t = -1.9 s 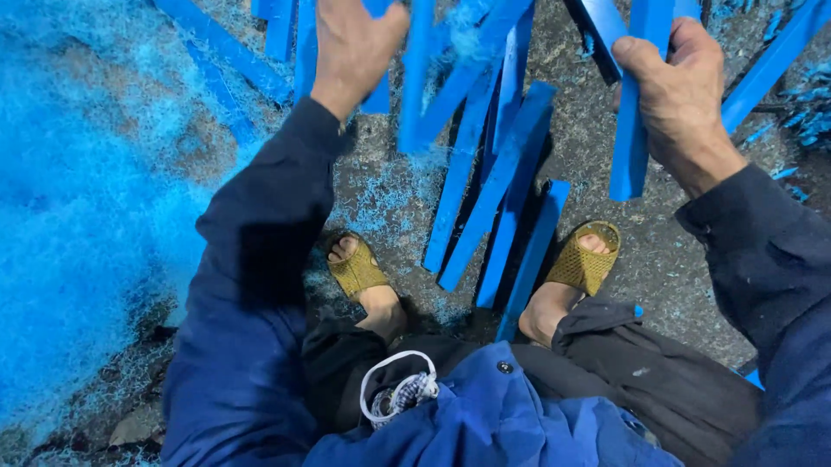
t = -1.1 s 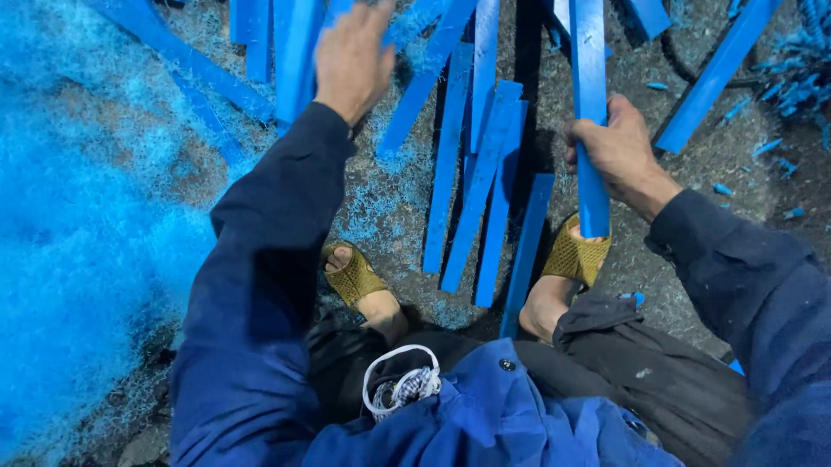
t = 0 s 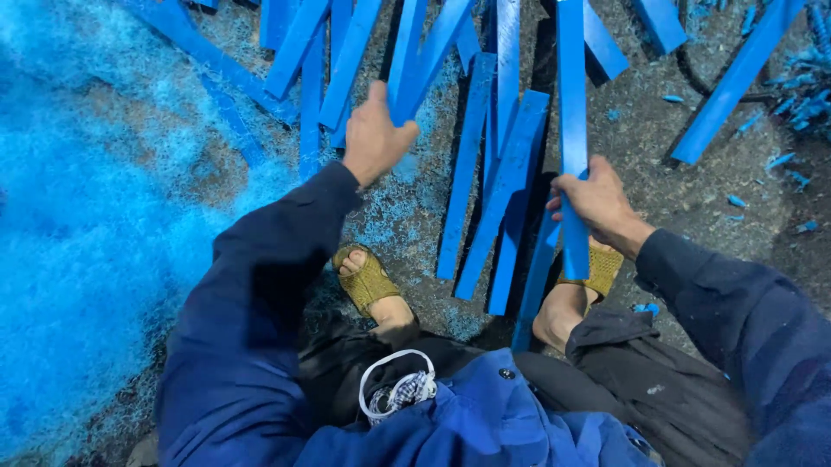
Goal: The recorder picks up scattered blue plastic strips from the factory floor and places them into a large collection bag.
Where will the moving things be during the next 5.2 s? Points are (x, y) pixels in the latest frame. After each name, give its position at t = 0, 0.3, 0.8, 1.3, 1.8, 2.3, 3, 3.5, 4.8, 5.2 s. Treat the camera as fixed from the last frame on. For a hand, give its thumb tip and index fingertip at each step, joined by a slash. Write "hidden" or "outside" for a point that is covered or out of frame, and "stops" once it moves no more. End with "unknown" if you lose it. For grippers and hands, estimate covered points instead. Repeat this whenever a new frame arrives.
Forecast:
large bundle of blue plastic strips: (370, 58) (324, 50) outside stops
blue plastic strip: (573, 130) (608, 111) (565, 150) (554, 166) (556, 130) (568, 131) (537, 108) (552, 87) hidden hidden
small bunch of blue plastic strips: (493, 175) (493, 175) (493, 175) (503, 158) (506, 151) (508, 150) (487, 95) (472, 116) (378, 102) hidden
left hand: (407, 122)/(383, 96) (340, 71)/(321, 23) (461, 159)/(440, 151) (508, 108)/(477, 89) (522, 106)/(484, 77) (513, 114)/(473, 76) (495, 102)/(489, 78) (474, 121)/(464, 31) (417, 16)/outside outside
right hand: (556, 181)/(569, 172) (583, 148)/(596, 133) (553, 178)/(572, 170) (540, 218)/(577, 203) (501, 157)/(558, 132) (519, 165)/(595, 126) (487, 184)/(560, 122) (508, 180)/(579, 109) (385, 80)/(400, 43) (449, 15)/outside

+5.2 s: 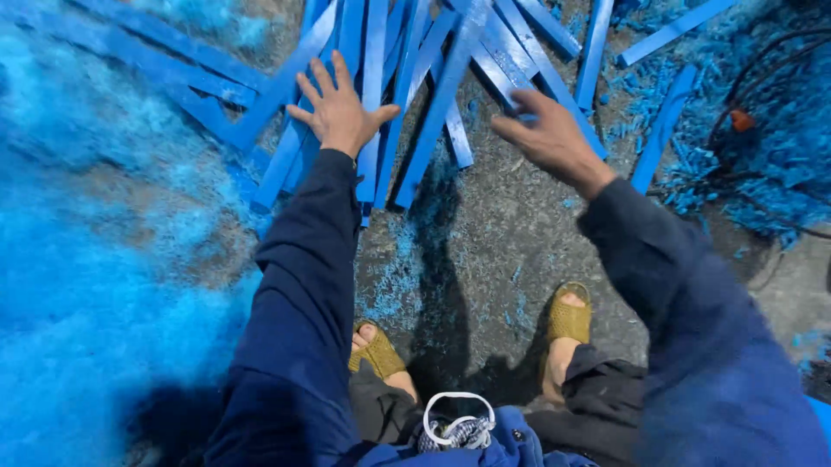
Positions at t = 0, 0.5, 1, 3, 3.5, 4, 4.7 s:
large bundle of blue plastic strips: (357, 84) (357, 84) (355, 81) (376, 70) stops
blue plastic strip: (663, 130) (659, 134) (682, 123) (625, 74) (573, 28) (587, 54) (570, 28)
left hand: (395, 110)/(335, 51) (340, 87)/(304, 46) (313, 124)/(305, 114) (261, 145)/(217, 155) (210, 111)/(184, 102) (183, 72)/(168, 92) unknown
right hand: (495, 124)/(512, 89) (627, 151)/(649, 144) (661, 146)/(677, 151) (607, 47)/(608, 43) (567, 66)/(567, 56) (578, 69)/(585, 63) (564, 72)/(565, 63)

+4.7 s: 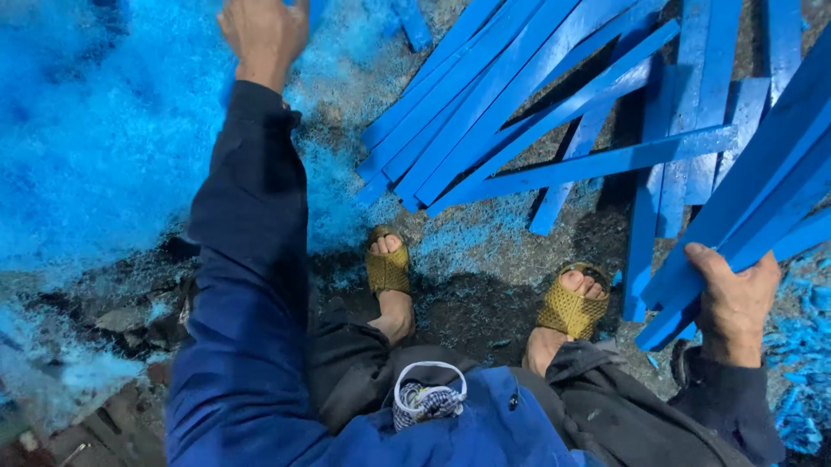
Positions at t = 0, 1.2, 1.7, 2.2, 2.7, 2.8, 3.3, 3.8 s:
large bundle of blue plastic strips: (506, 91) (509, 93) (544, 82) stops
blue plastic strip: (753, 214) (582, 126) hidden hidden hidden hidden hidden hidden
clump of blue plastic shavings: hidden hidden (271, 55) (216, 74) (198, 49) (199, 48) (221, 66) (321, 285)
right hand: (693, 249)/(712, 239) (536, 213)/(559, 176) (593, 220)/(595, 205) (622, 241)/(622, 227) (772, 284)/(778, 268) (757, 277)/(765, 261) (713, 246)/(727, 234) (691, 243)/(702, 232)

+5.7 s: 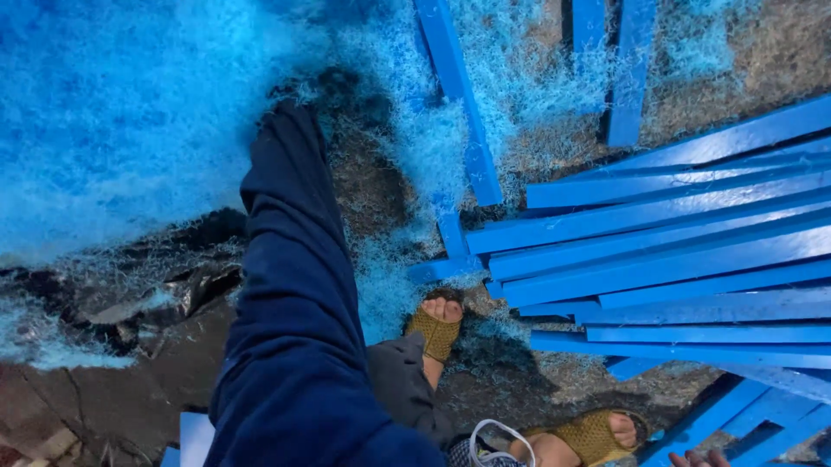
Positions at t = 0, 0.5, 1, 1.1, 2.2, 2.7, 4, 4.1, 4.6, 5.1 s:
large bundle of blue plastic strips: (675, 246) (675, 246) (675, 246) (675, 246) (672, 238) (698, 226) (691, 224) (687, 231) (690, 242) (689, 252)
pair of blue plastic strips: hidden hidden hidden hidden outside (803, 421) outside (800, 426) (772, 350) hidden
right hand: (731, 434)/(730, 419) (748, 417)/(745, 399) (799, 419)/(794, 397) (788, 423)/(785, 401) (776, 422)/outside (801, 398)/(825, 411) (776, 454)/(769, 442) (739, 420)/(763, 406) (805, 349)/(793, 316) (800, 322)/(787, 298)

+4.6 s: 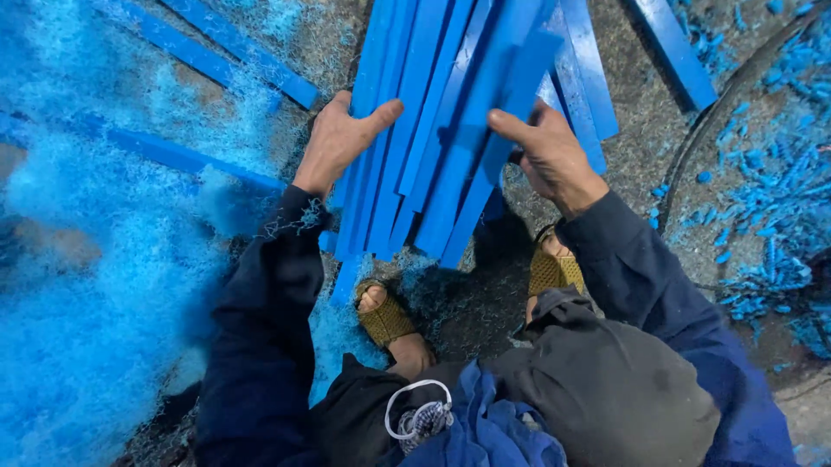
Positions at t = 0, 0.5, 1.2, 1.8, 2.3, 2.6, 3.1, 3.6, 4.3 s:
large bundle of blue plastic strips: (435, 117) (454, 124) (450, 126) (458, 123) (461, 133) (473, 120) (516, 137) (501, 98) (512, 157)
left hand: (397, 111)/(344, 93) (423, 114)/(369, 83) (430, 102)/(403, 72) (431, 121)/(406, 88) (445, 157)/(420, 109) (481, 203)/(451, 129) (511, 307)/(594, 286) (486, 285)/(451, 173) (549, 147)/(500, 63)
right hand: (498, 116)/(493, 100) (499, 99)/(503, 88) (506, 98)/(505, 75) (506, 105)/(497, 90) (519, 131)/(505, 103) (555, 168)/(547, 117) (591, 220)/(588, 179) (552, 250)/(545, 193) (645, 47)/(631, 11)

